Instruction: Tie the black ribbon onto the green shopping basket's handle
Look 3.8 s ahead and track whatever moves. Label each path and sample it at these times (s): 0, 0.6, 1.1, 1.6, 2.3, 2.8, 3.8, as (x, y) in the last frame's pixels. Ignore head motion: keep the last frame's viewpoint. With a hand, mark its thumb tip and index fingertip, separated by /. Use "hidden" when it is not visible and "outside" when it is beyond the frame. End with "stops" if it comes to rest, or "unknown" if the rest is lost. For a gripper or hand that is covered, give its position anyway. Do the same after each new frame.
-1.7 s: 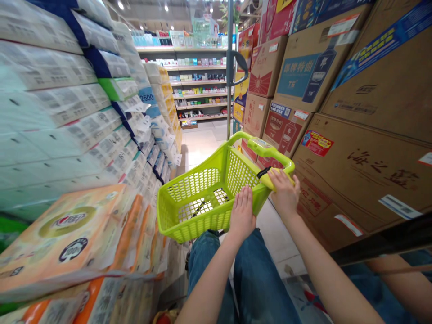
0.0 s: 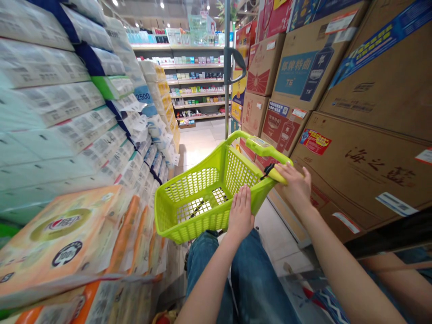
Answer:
yellow cloth with black ribbon: (276, 174) (270, 178) (256, 188) (256, 189) (253, 189) (262, 182) (287, 166)
right hand: (284, 181)/(272, 168) (279, 185)/(266, 171) (267, 193)/(254, 180) (268, 194)/(255, 180) (265, 196)/(251, 183) (271, 191)/(260, 175) (293, 174)/(282, 161)

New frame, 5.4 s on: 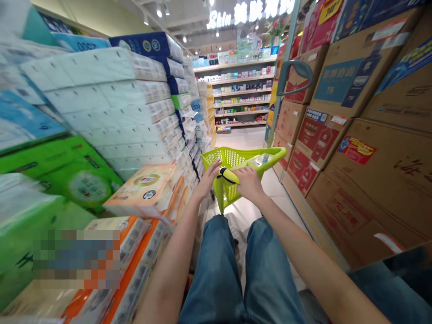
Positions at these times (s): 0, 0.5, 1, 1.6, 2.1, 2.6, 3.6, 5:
green shopping basket cart: (235, 173) (223, 182) (219, 183) (227, 179) (233, 184) stops
yellow cloth with black ribbon: (230, 176) (210, 185) (213, 188) (213, 216) (215, 216) (220, 260) (245, 280) (249, 194)
left hand: (218, 168)/(221, 160) (218, 186)/(209, 179) (213, 197)/(209, 187) (220, 207)/(220, 193) (216, 206)/(197, 187) (210, 256)/(203, 243) (239, 277)/(242, 258) (219, 227)/(213, 204)

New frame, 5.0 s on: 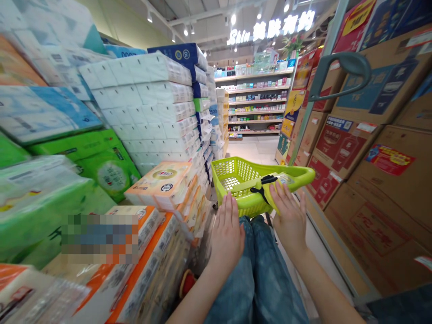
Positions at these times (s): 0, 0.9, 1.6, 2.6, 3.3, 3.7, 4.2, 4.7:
yellow cloth with black ribbon: (271, 192) (254, 201) (270, 195) (248, 204) (254, 201) (244, 204) (253, 200) (274, 191)
right hand: (278, 210)/(266, 185) (265, 220)/(251, 195) (279, 214)/(268, 188) (260, 223)/(244, 198) (267, 219)/(252, 195) (253, 224)/(239, 199) (262, 221)/(250, 194) (279, 211)/(269, 186)

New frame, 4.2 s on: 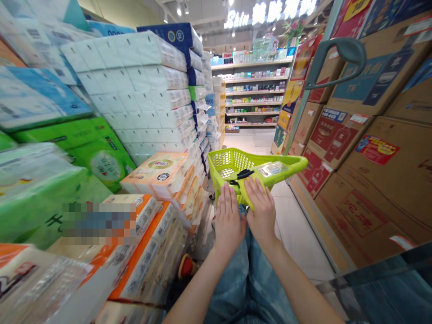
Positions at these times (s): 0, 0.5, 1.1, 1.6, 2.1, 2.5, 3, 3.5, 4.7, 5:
yellow cloth with black ribbon: (248, 185) (267, 178) (267, 179) (262, 181) (239, 189) (266, 180) (257, 182) (240, 187) (243, 187) (251, 185)
right hand: (256, 205)/(245, 180) (272, 196)/(263, 172) (273, 197)/(264, 172) (271, 197)/(260, 175) (248, 206)/(235, 185) (269, 199)/(262, 173) (268, 198)/(255, 176) (250, 204)/(236, 183) (253, 205)/(241, 181) (263, 200)/(249, 180)

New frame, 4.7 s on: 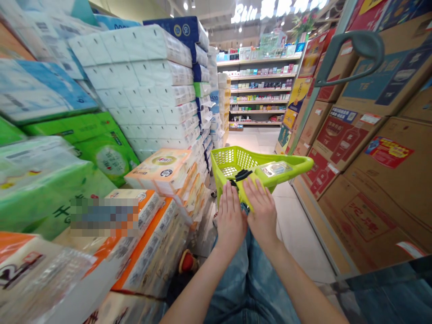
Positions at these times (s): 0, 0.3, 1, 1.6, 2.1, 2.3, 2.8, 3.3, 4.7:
yellow cloth with black ribbon: (246, 186) (254, 185) (272, 177) (256, 185) (243, 186) (271, 177) (245, 186) (262, 180) (254, 184)
right hand: (256, 205)/(245, 180) (266, 200)/(252, 179) (282, 195)/(271, 171) (268, 200)/(254, 178) (253, 206)/(239, 182) (280, 197)/(271, 171) (249, 204)/(240, 183) (266, 200)/(260, 174) (259, 202)/(254, 178)

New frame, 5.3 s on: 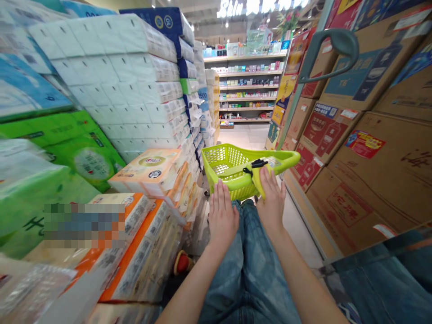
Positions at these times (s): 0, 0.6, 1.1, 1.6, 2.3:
yellow cloth with black ribbon: (261, 176) (265, 174) (254, 179) (232, 185) (239, 182)
right hand: (264, 196)/(258, 168) (269, 194)/(265, 166) (263, 194)/(254, 172) (243, 201)/(231, 180) (250, 196)/(238, 175)

